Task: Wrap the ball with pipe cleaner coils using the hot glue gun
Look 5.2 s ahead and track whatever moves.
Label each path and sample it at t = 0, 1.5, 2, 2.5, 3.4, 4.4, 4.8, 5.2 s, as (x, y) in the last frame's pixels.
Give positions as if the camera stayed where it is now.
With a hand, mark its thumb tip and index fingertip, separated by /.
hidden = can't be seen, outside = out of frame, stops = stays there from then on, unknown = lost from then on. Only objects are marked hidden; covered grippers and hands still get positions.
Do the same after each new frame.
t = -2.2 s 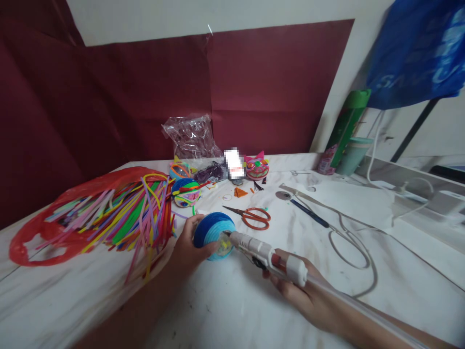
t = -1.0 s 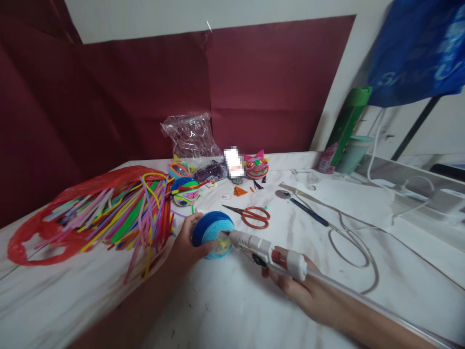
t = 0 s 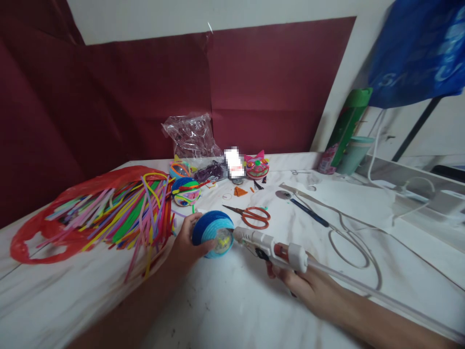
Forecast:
ball wrapped in blue pipe cleaners: (214, 235) hidden (215, 235) (198, 219) (110, 202) (115, 205) (134, 210) (141, 211)
white hot glue gun: (269, 248) (270, 253) (270, 250) (283, 215) (279, 214) stops
right hand: (280, 267)/(277, 280) (275, 272)/(273, 282) (278, 272)/(274, 282) (290, 227)/(290, 227) (176, 234)/(170, 241) (154, 235)/(155, 240) (158, 229)/(154, 234) (180, 234)/(181, 235)

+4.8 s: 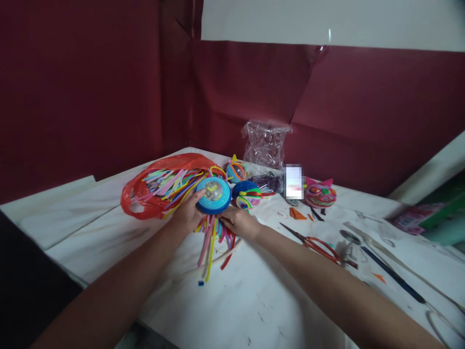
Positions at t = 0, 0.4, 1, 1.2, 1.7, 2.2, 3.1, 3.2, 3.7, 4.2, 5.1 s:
ball wrapped in blue pipe cleaners: (214, 195) (219, 198) (219, 203) (220, 202) (218, 200) (218, 199) (313, 258) (311, 258) (305, 261) stops
light blue pipe cleaner: hidden hidden hidden hidden (261, 223) (380, 202) outside outside outside (464, 338) (451, 333)
left hand: (205, 189)/(207, 183) (210, 193)/(214, 186) (214, 197)/(215, 189) (214, 198)/(215, 190) (211, 196)/(212, 191) (214, 194)/(214, 187) (321, 266)/(293, 229) (319, 270)/(293, 230) (312, 273)/(292, 234) (310, 274)/(292, 234) (312, 266)/(290, 234)
right hand: (223, 219)/(217, 222) (239, 232)/(239, 233) (239, 233)/(240, 234) (256, 234)/(253, 231) (280, 229)/(275, 232) outside (368, 268)/(363, 275) (358, 271)/(353, 277) (349, 272)/(340, 275) (342, 271)/(342, 280) (340, 277)/(336, 276)

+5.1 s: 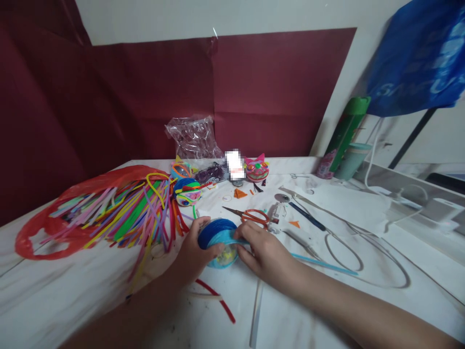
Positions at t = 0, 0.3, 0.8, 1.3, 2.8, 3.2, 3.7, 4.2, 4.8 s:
left hand: (220, 244)/(211, 221) (219, 244)/(211, 221) (221, 240)/(211, 220) (220, 239)/(210, 221) (222, 240)/(210, 220) (221, 241)/(208, 219) (223, 238)/(210, 219) (223, 242)/(210, 217) (212, 224)/(213, 219)
right hand: (237, 245)/(234, 246) (236, 241)/(237, 250) (238, 241)/(238, 248) (238, 245)/(237, 244) (239, 240)/(239, 241) (238, 240)/(240, 245) (241, 241)/(243, 245) (237, 247)/(240, 251) (239, 241)/(240, 246)

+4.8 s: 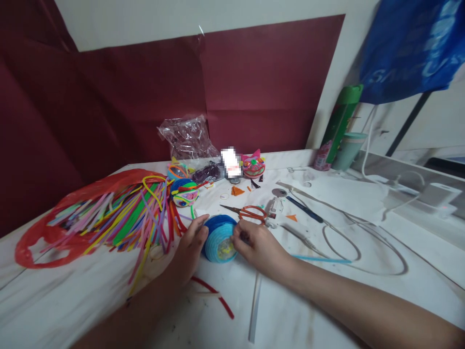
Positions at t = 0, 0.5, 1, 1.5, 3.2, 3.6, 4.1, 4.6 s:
ball wrapped in blue pipe cleaners: (219, 238) (217, 237) (217, 238) (217, 238) (201, 223) (203, 224) (200, 222) (214, 232)
light blue pipe cleaner: (294, 257) (294, 258) (297, 259) (294, 257) (222, 175) (232, 181) (200, 180) (224, 184)
left hand: (207, 223)/(209, 218) (201, 219)/(205, 227) (202, 223)/(203, 228) (218, 239)/(207, 218) (189, 218)/(192, 214) (191, 215)/(196, 212) (187, 213)/(196, 210) (203, 225)/(206, 219)
right hand: (235, 239)/(236, 243) (234, 238)/(236, 241) (236, 239)/(236, 242) (234, 240)/(235, 243) (248, 216)/(244, 218) (239, 231)/(234, 231) (236, 228)/(235, 232) (221, 265)/(224, 209)

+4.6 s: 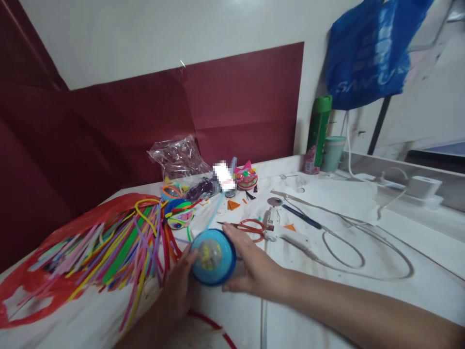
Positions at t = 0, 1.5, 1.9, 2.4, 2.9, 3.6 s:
ball wrapped in blue pipe cleaners: (213, 257) hidden (200, 251) (203, 250) stops
white hot glue gun: (277, 227) (277, 227) (274, 223) (277, 217) (263, 246) (257, 253)
light blue pipe cleaner: (219, 203) hidden (211, 201) (206, 205) (205, 196) (233, 191)
right hand: (223, 296)/(221, 230) (255, 220)/(245, 206) (284, 222)/(283, 220) (284, 230)/(283, 230) (265, 260)/(257, 269) (259, 272)/(252, 278)

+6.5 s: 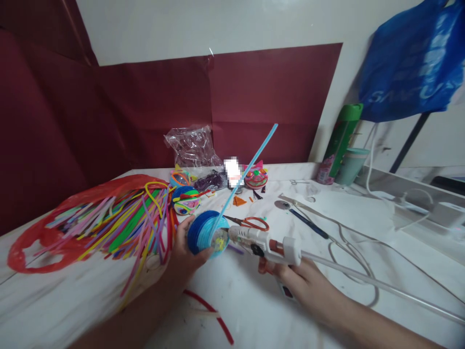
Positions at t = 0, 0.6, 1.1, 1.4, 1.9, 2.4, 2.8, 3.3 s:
light blue pipe cleaner: hidden (231, 168) (231, 170) (226, 166) (236, 173) (244, 177) (238, 170) (244, 181)

